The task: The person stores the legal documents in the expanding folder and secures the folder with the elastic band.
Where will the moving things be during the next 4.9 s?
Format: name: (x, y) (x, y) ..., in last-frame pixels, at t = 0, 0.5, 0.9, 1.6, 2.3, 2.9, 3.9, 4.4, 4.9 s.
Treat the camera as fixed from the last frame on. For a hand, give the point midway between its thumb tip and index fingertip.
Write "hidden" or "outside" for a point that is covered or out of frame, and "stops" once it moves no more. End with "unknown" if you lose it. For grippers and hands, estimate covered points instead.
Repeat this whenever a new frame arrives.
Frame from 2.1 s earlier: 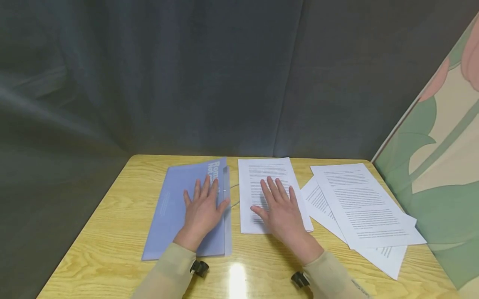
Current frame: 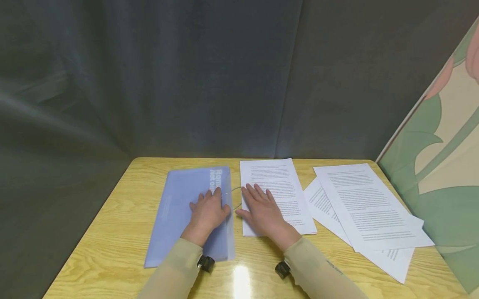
blue translucent expanding folder: (194, 213) (194, 213) (192, 213) (197, 208) (204, 205) stops
left hand: (227, 197) (222, 201) (225, 205) (210, 195) (197, 185) stops
right hand: (246, 199) (242, 201) (240, 202) (237, 208) (238, 208) (238, 207) (277, 188) (293, 187) (299, 189)

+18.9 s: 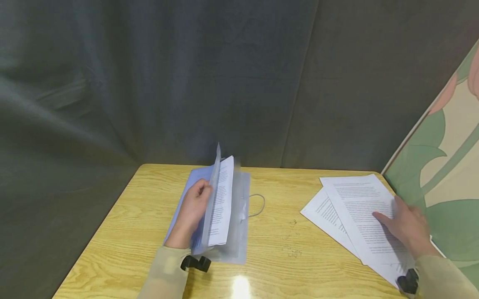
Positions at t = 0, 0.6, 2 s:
printed white document sheet: (374, 217) (374, 214) (361, 212)
right hand: (393, 204) (397, 200) (395, 189)

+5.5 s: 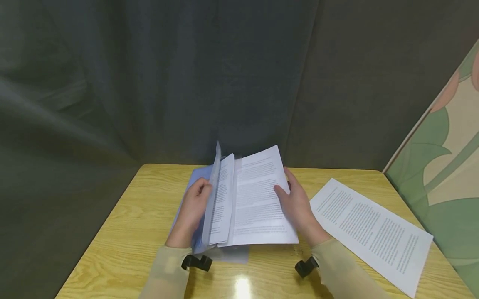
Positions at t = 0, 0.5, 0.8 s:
printed white document sheet: (255, 199) (248, 200) (243, 202)
right hand: (287, 176) (279, 178) (273, 180)

